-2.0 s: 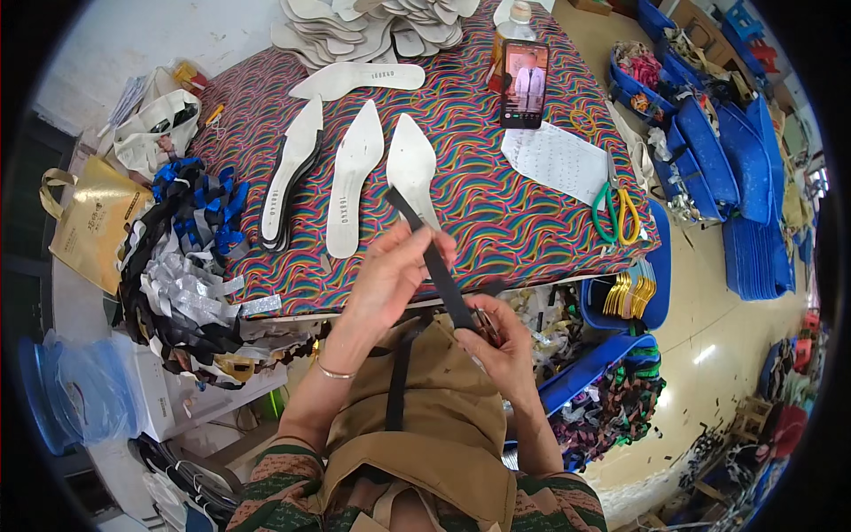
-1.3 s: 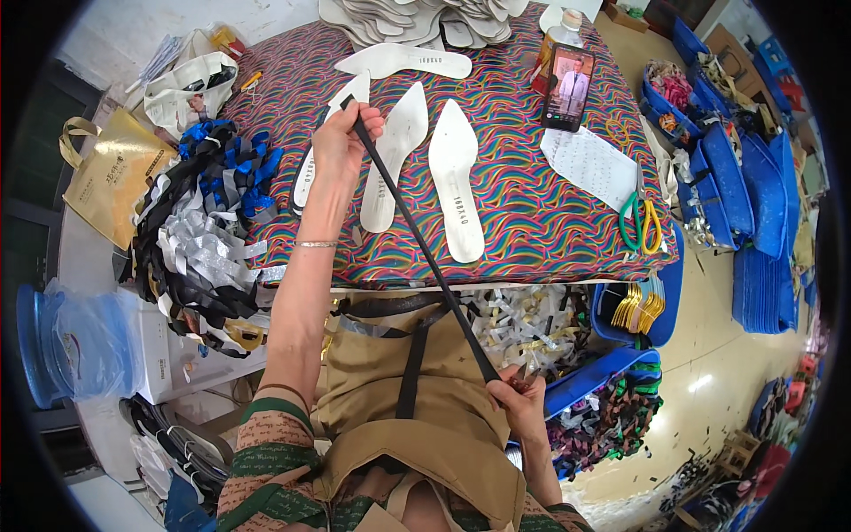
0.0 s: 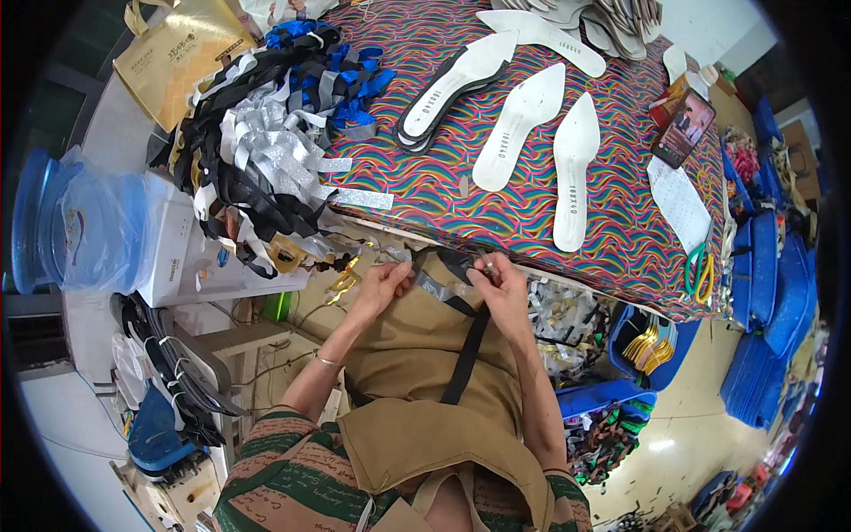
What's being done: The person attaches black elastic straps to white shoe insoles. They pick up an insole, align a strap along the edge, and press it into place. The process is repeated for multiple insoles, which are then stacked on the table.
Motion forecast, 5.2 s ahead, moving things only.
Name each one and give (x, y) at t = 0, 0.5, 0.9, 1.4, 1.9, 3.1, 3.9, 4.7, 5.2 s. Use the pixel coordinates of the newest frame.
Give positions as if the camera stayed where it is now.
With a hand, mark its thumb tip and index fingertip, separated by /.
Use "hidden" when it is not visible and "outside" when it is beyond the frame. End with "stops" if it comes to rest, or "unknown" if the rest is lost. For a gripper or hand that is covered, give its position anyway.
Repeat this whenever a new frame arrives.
black elastic strap: (449, 261) (446, 329) (426, 290) (422, 282) (547, 336) (702, 330) (624, 274) (634, 274) (631, 271)
small thread snips: (487, 269) (530, 389) (504, 320) (522, 283) (742, 372) (750, 352) (685, 271) (642, 289) (628, 303)
left hand: (407, 270)/(409, 275) (398, 247)/(417, 241) (368, 252)/(386, 229) (354, 250)/(365, 230) (311, 267)/(319, 260) (656, 335)/(657, 329) (620, 282)/(622, 280) (605, 284)/(611, 276) (611, 281)/(615, 275)
right hand: (472, 275)/(479, 272) (506, 398)/(512, 387) (492, 326)/(497, 305) (498, 282)/(497, 281) (734, 356)/(729, 368) (737, 327)/(742, 319) (676, 255)/(685, 250) (618, 287)/(618, 287) (610, 295)/(611, 297)

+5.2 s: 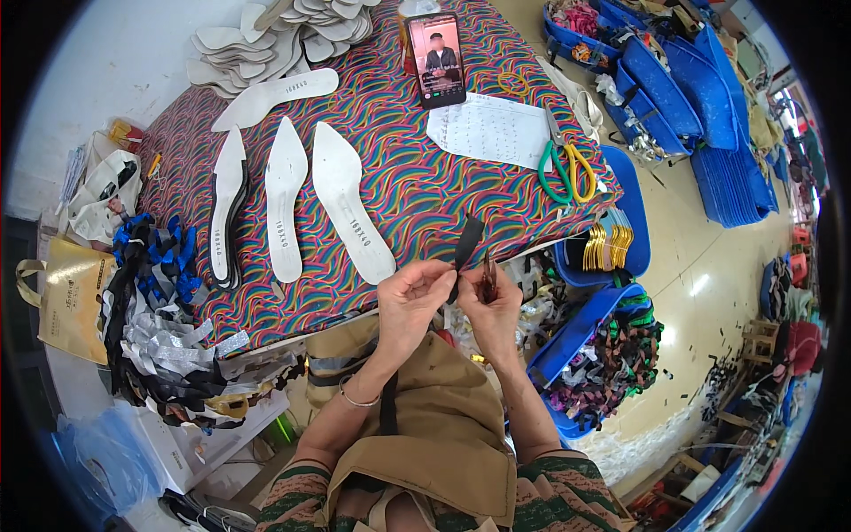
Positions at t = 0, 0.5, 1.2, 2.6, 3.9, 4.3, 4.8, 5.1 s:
black elastic strap: (465, 247) (455, 255) (443, 258) (437, 274) (478, 271) (434, 264) (435, 277) (431, 287)
white pointed insole: (282, 199) (282, 199) (282, 199) (282, 199) (269, 201) (373, 303) (391, 317) (389, 318)
small thread snips: (488, 277) (482, 278) (469, 320) (486, 263) (518, 266) (475, 269) (471, 286) (463, 288)
left hand: (446, 275)/(448, 267) (447, 280)/(447, 277) (430, 257)/(450, 255) (431, 287)/(434, 280) (267, 196)/(254, 175) (379, 290)/(382, 273) (401, 307)/(405, 291) (400, 308)/(402, 290)
right hand: (462, 284)/(464, 285) (462, 278)/(461, 276) (447, 312)/(452, 309) (453, 268)/(450, 269) (483, 267)/(472, 258) (440, 271)/(436, 262) (437, 287)/(435, 279) (437, 295)/(435, 286)

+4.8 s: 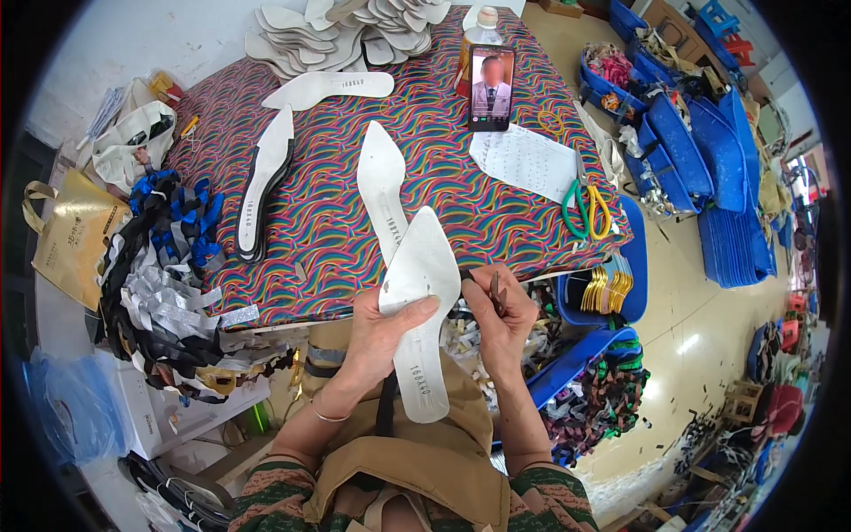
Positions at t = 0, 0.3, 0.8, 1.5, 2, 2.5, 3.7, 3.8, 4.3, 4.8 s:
black elastic strap: (467, 279) (461, 289) (449, 287) (446, 307) (440, 265) (444, 282) (375, 291) (393, 318) (367, 273) (551, 319)
white pointed insole: (418, 311) (414, 313) (408, 306) (407, 307) (402, 267) (399, 266) (309, 244) (307, 250) (321, 265) (494, 236)
small thread snips: (497, 293) (490, 293) (478, 294) hidden hidden (483, 313) (433, 365) (434, 380) (540, 360) (665, 317)
left hand: (432, 302)/(436, 288) (431, 302)/(433, 287) (431, 294)/(429, 263) (435, 299)/(436, 263) (402, 284)/(419, 273) (408, 288)/(428, 292) (344, 252)/(358, 226) (329, 246)/(348, 227) (385, 277)/(395, 265) (473, 330)/(476, 309)
right hand: (467, 289)/(467, 281) (465, 296)/(465, 288) (453, 305)/(457, 274) (435, 340)/(441, 353) (425, 305)/(428, 302) (443, 319)/(446, 314) (439, 361)/(425, 330) (435, 369)/(422, 340) (438, 340)/(439, 333) (626, 304)/(625, 289)

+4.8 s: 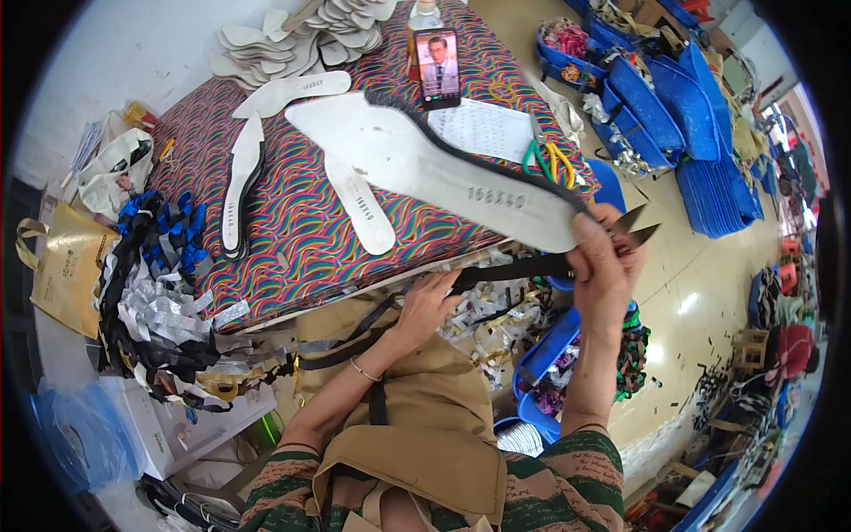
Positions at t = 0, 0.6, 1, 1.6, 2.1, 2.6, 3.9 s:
black elastic strap: (525, 267) (624, 242) (634, 267) (708, 250) (430, 286) (385, 309) (338, 252)
white pointed insole: (436, 170) (656, 92) (760, 111) (697, 94) (394, 293) (311, 297) (331, 294)
small thread snips: (629, 233) (766, 212) hidden (815, 233) (487, 294) (449, 281) (414, 283)
left hand: (457, 299)/(457, 277) (487, 296)/(484, 292) (416, 303)/(417, 302) (437, 321)/(442, 297) (430, 329)/(416, 294) (324, 318)/(346, 286) (322, 238)/(349, 231)
right hand: (585, 226)/(581, 213) (737, 178)/(736, 185) (813, 203)/(814, 188) (789, 214)/(793, 202) (464, 292)/(453, 272) (427, 317)/(422, 312) (371, 296)/(374, 296)

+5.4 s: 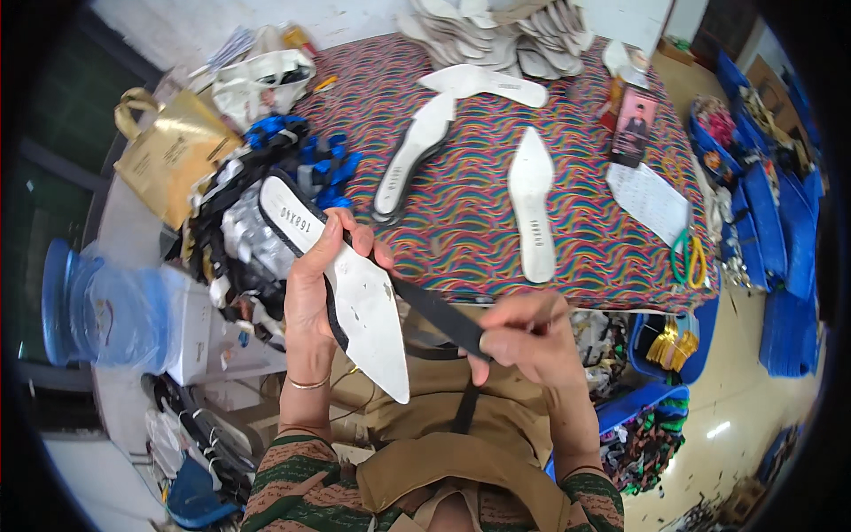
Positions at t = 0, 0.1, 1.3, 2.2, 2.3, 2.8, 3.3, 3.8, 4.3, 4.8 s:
black elastic strap: (432, 309) (410, 298) (405, 306) (403, 278) (415, 278) (484, 281) (505, 295) (469, 232) (449, 245) (454, 231)
white pointed insole: (343, 282) (324, 291) (361, 335) (408, 313) (416, 312) (467, 333) (480, 335) (479, 263) (462, 247) (465, 250)
small thread snips: (539, 323) (516, 282) hidden (481, 330) (485, 331) (523, 301) (539, 281) (525, 355) (533, 320) (539, 285)
left hand: (332, 217)/(350, 231) (304, 229)/(321, 238) (334, 303)/(349, 305) (442, 306)/(454, 298) (452, 310)/(464, 292) (492, 349)/(502, 330) (513, 352)/(518, 346) (493, 253)/(496, 232) (469, 232)/(486, 213) (506, 256)/(467, 235)
right hand: (485, 340)/(466, 331) (468, 310)/(445, 308) (406, 330)/(394, 329) (458, 335)/(455, 321) (462, 335)/(466, 326) (490, 304)/(488, 308) (516, 280)/(506, 289) (504, 324)/(515, 316) (493, 314)/(496, 296) (512, 299)/(510, 297)

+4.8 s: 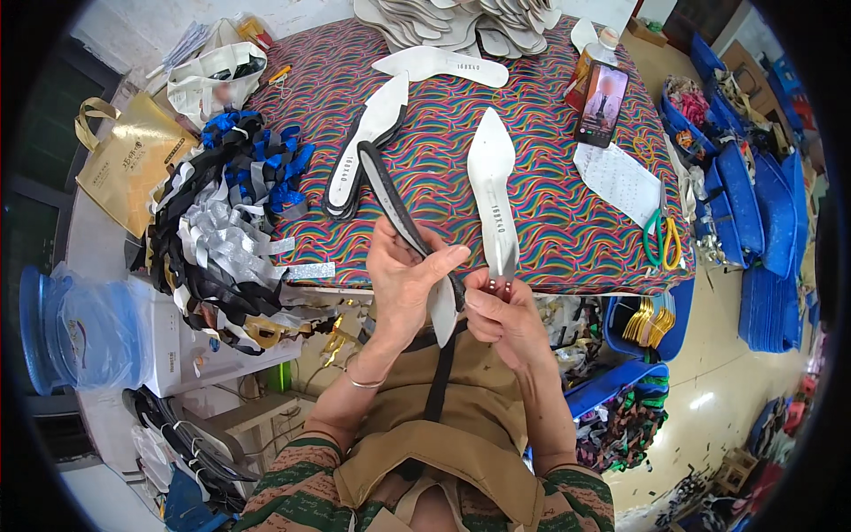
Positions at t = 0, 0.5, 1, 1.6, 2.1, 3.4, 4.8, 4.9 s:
black elastic strap: (404, 223) (433, 221) (433, 225) (448, 237) (494, 226) (466, 304) (374, 129) (371, 128)
white pointed insole: (418, 243) (422, 251) (428, 254) (439, 260) (478, 265) (471, 304) (358, 131) (355, 131)
small thread snips: (500, 277) (508, 285) (507, 291) (491, 306) (534, 302) (538, 232) (528, 305) (527, 305)
left hand: (461, 247)/(419, 227) (473, 249)/(419, 225) (467, 247)/(425, 233) (479, 260)/(443, 238) (464, 290)/(462, 290) (463, 256)/(510, 295) (367, 160)/(345, 141) (364, 159)/(346, 141)
right hand: (471, 292)/(469, 291) (480, 298)/(479, 299) (477, 303)/(480, 305) (479, 299)/(489, 308) (508, 298)/(516, 317) (522, 222)/(503, 235) (512, 297)/(502, 313) (511, 300)/(501, 316)

